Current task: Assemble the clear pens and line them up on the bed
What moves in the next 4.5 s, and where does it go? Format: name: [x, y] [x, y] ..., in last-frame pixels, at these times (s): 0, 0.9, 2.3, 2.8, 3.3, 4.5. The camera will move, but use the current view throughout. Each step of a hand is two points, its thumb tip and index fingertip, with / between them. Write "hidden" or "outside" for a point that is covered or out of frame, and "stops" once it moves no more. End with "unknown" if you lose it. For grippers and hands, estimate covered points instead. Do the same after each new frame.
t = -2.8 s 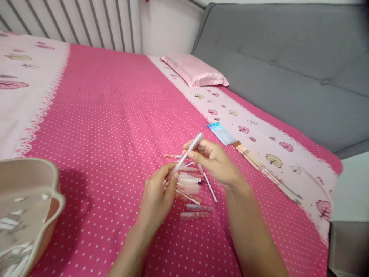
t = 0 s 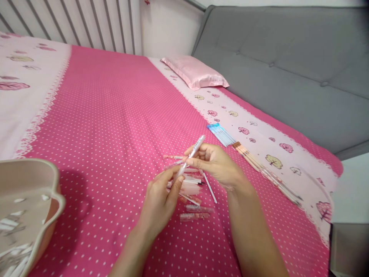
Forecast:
clear pale pink pen: [190, 157] [187, 155] [188, 153] [186, 152] stops
right hand: [186, 162]/[185, 155] [186, 160]/[181, 143] [182, 159]/[180, 143] [184, 160]/[180, 145] [185, 157]/[178, 143] [184, 162]/[177, 143]

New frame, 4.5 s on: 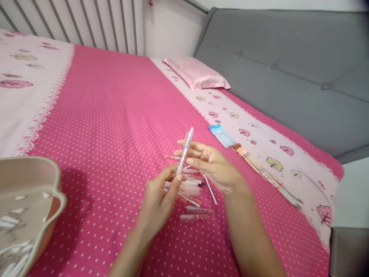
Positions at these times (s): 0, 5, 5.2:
bunch of clear whitish pens: [283, 190] [279, 180] [287, 180]
left hand: [182, 177]/[186, 168] [173, 170]/[168, 163] [169, 167]/[164, 163]
right hand: [185, 162]/[179, 144] [289, 189]/[289, 187] [299, 190]/[300, 189]

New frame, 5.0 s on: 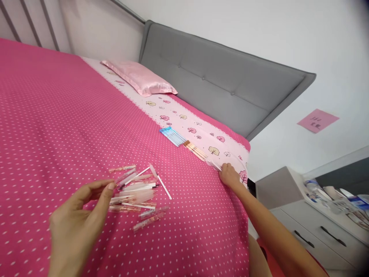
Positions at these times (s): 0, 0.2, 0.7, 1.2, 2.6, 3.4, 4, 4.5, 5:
bunch of clear whitish pens: [216, 166] [220, 164] [165, 139] [158, 142] [162, 145] [162, 146] [162, 145] [162, 146] hidden
left hand: [113, 188]/[108, 183] [106, 187]/[101, 184] [101, 189]/[98, 186] [101, 191]/[98, 188] [113, 188]/[109, 188] stops
right hand: [223, 170]/[223, 169] [227, 170]/[228, 169] [173, 143]/[172, 142] [158, 149]/[165, 142] [177, 149]/[176, 151] [172, 149]/[172, 150] stops

